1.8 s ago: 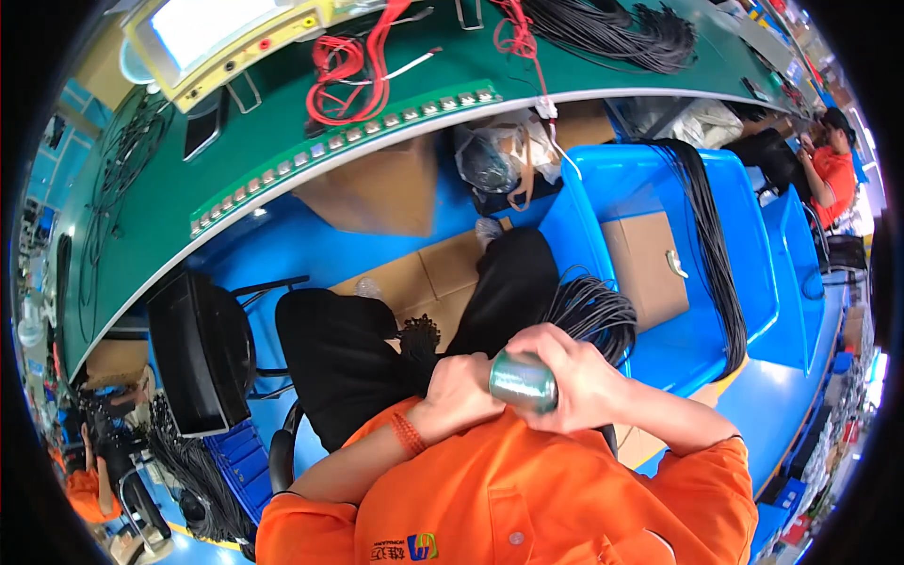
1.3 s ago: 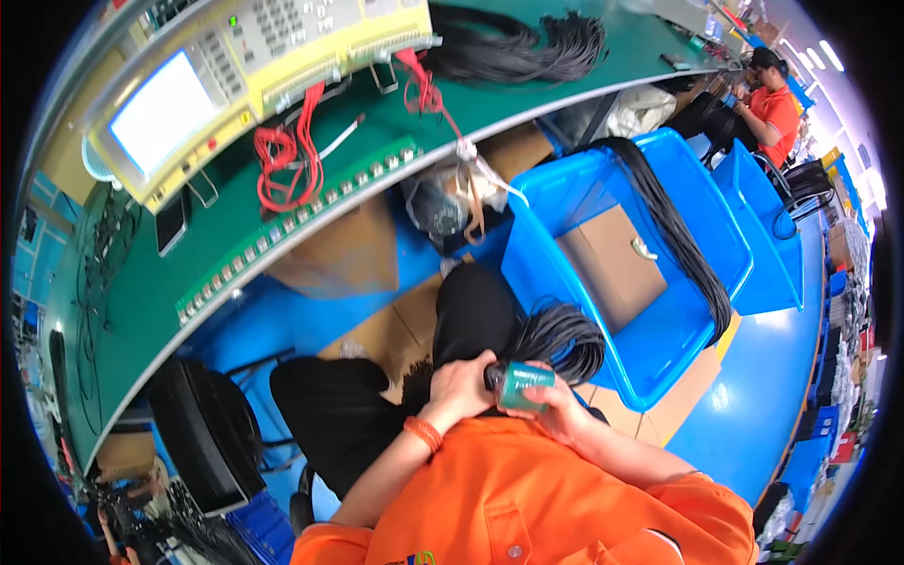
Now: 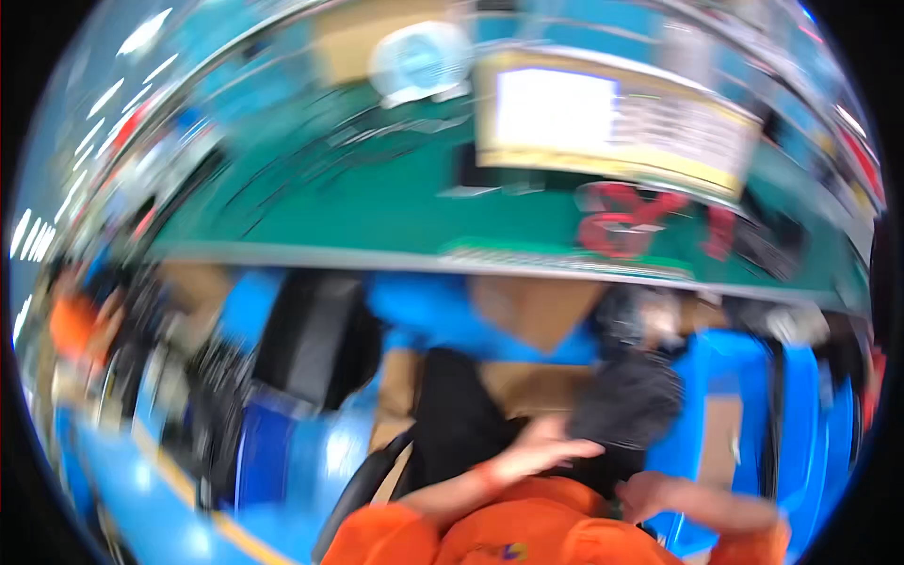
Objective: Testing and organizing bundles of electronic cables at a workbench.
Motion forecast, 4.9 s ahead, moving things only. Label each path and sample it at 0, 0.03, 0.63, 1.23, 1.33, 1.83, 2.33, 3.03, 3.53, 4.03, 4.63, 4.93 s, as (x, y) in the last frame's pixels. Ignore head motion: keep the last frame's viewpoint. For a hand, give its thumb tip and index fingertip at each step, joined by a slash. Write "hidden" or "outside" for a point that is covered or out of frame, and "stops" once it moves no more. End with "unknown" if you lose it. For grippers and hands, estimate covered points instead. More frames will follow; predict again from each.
green film roll: hidden hidden (740, 265) (728, 244) (728, 244) (728, 244) hidden hidden hidden hidden hidden hidden
taped black cable bundle: (621, 410) (615, 400) (521, 381) (526, 375) (529, 372) (443, 437) (377, 517) (344, 524) (345, 509) outside outside (248, 512)
left hand: (593, 442)/(585, 429) (586, 435)/(580, 429) (547, 443)/(545, 439) (544, 425)/(537, 409) (547, 417)/(540, 407) (437, 418)/(450, 401) (273, 548)/(337, 500) (267, 470)/(279, 478) (289, 515)/(298, 523) outside outside (254, 559)/(259, 560)
right hand: (635, 527)/(631, 504) (645, 540)/(643, 514) (731, 276)/(752, 253) (687, 351)/(682, 351) (586, 434)/(576, 439) (594, 418)/(528, 415) (603, 367)/(565, 354) (441, 400)/(402, 361) (375, 403)/(367, 398) (339, 490)/(328, 481) (286, 501)/(287, 493) (204, 423)/(208, 423)

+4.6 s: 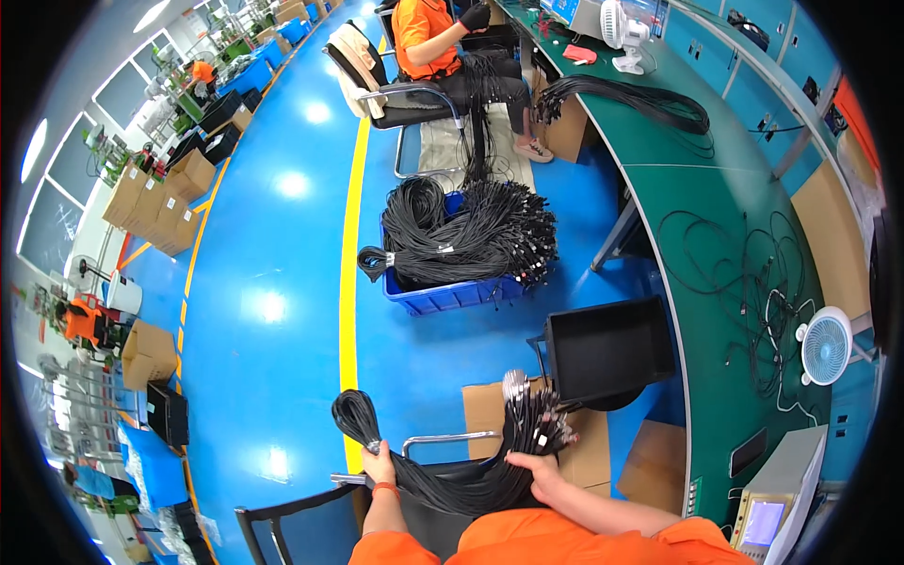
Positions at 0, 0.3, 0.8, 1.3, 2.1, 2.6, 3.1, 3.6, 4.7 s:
taped black cable bundle: (445, 492) (448, 387) (461, 217) (472, 248) (485, 253) (466, 226) (455, 224) (456, 256) (456, 236)
left hand: (384, 442)/(373, 447) (379, 371)/(381, 374) (432, 179)/(428, 181) (414, 209)/(386, 198) (403, 297)/(393, 315) (388, 288)/(403, 308) (388, 292)/(396, 313) (392, 294)/(393, 298) (379, 257)/(376, 266)
right hand: (512, 459)/(514, 450) (512, 329)/(512, 328) (542, 214)/(538, 215) (540, 228)/(540, 231) (539, 236)/(539, 241) (503, 207)/(509, 210) (429, 210)/(436, 198) (416, 272)/(405, 254) (474, 223)/(475, 205)

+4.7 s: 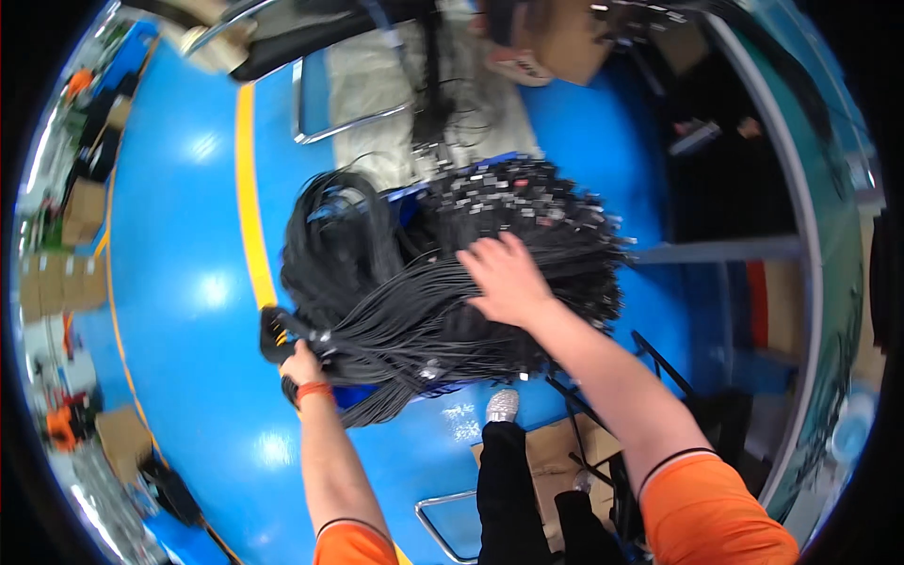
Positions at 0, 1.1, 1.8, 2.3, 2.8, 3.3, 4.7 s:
left hand: (302, 340)/(304, 350) (651, 556)/(647, 543) (684, 530)/(685, 521) (672, 534)/(676, 529) (655, 549)/(658, 546) (636, 549)/(638, 550) outside
right hand: (474, 302)/(469, 256) outside outside outside outside outside outside

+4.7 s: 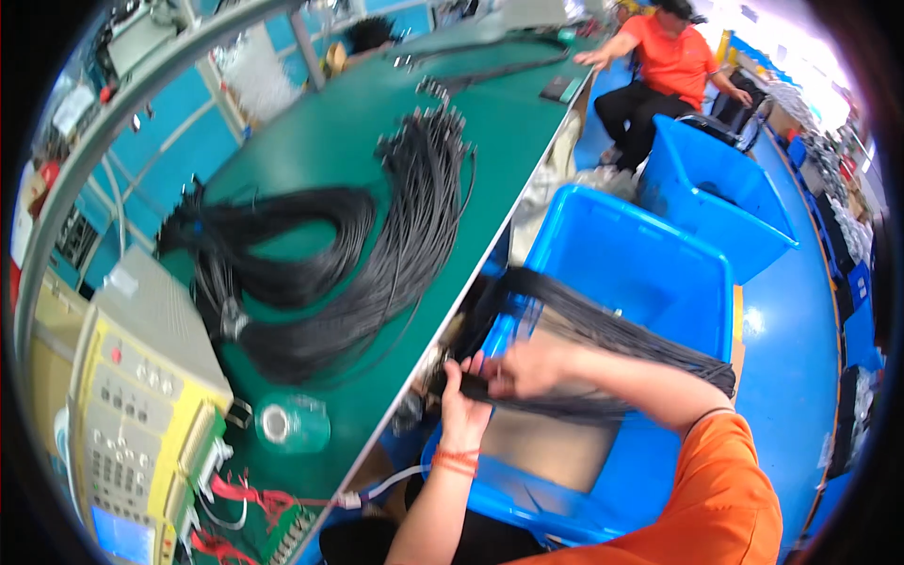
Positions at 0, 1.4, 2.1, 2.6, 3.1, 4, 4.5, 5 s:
loose black USB cable bundle: (579, 405) (762, 454) hidden hidden outside outside outside outside
left hand: (448, 365)/(468, 364) (614, 401)/(620, 429) unknown

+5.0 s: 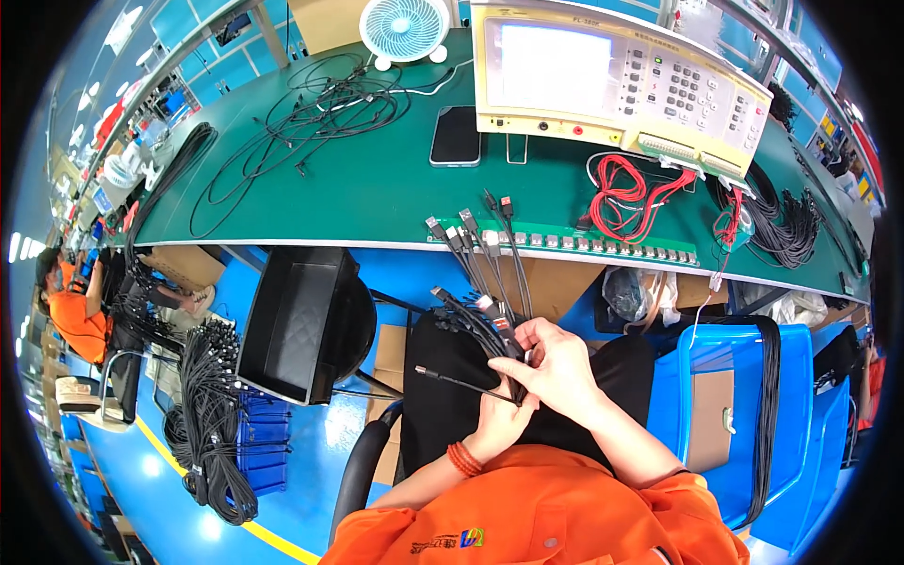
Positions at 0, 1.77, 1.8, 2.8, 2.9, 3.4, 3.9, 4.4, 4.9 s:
loose black USB cable bundle: (494, 332) (413, 243) (412, 243) (481, 354) (465, 344) (537, 350) (558, 357) (579, 350) (544, 350)
white test lead: (699, 311) (699, 311) (699, 311) (699, 311) (699, 311) (699, 311) (699, 311) (699, 311) (735, 326)
left hand: (536, 389)/(531, 378) (533, 318)/(519, 286) (535, 322)/(522, 284) (518, 350)/(525, 344) (504, 347)/(515, 350) (569, 397)/(568, 370) (570, 412)/(585, 378) (584, 390)/(586, 384) (567, 376)/(570, 364)
right hand: (498, 363)/(523, 346) (429, 292)/(439, 253) (424, 290)/(432, 249) (574, 357)/(551, 374) (613, 345)/(584, 362) (565, 343)/(556, 354) (574, 389)/(575, 382) (608, 372)/(614, 374) (739, 353)/(739, 347)

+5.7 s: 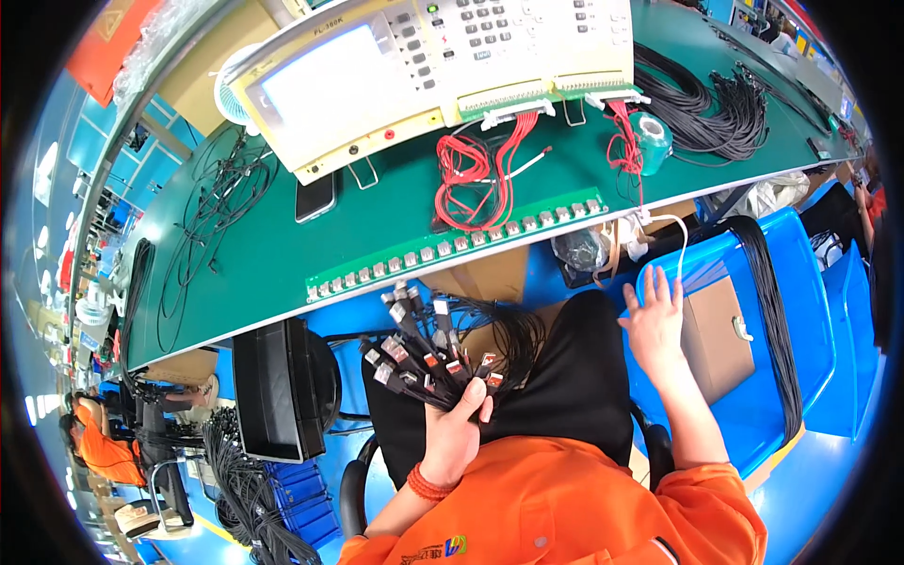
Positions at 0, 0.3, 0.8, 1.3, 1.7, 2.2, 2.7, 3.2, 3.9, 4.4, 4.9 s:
loose black USB cable bundle: (431, 370) (442, 363) (411, 361) (444, 351) (440, 348) (372, 364) (361, 374) (399, 368) (420, 352) (447, 354) (399, 354)
single black USB cable: hidden (513, 366) (593, 235) (597, 217) stops
single black USB cable: hidden hidden hidden hidden (504, 337) (556, 277) (567, 249) (580, 233) (586, 227) stops
left hand: (477, 382)/(466, 370) (495, 365)/(483, 347) (448, 372)/(463, 370) (494, 357)/(504, 360) (485, 351)/(489, 343) (417, 363)/(422, 352) (397, 375)/(398, 366) (440, 377)/(446, 369) (471, 361)/(480, 352) (490, 363)/(489, 351) (442, 351)/(456, 350)
right hand: (621, 313)/(632, 283) (515, 376)/(516, 361) (594, 234)/(580, 245) (601, 212)/(588, 231) (511, 340)/(513, 348) (561, 288)/(559, 266) (577, 253)/(562, 254) (584, 236)/(568, 251) (591, 222)/(575, 236) (565, 275)/(591, 252) (517, 281)/(506, 280)

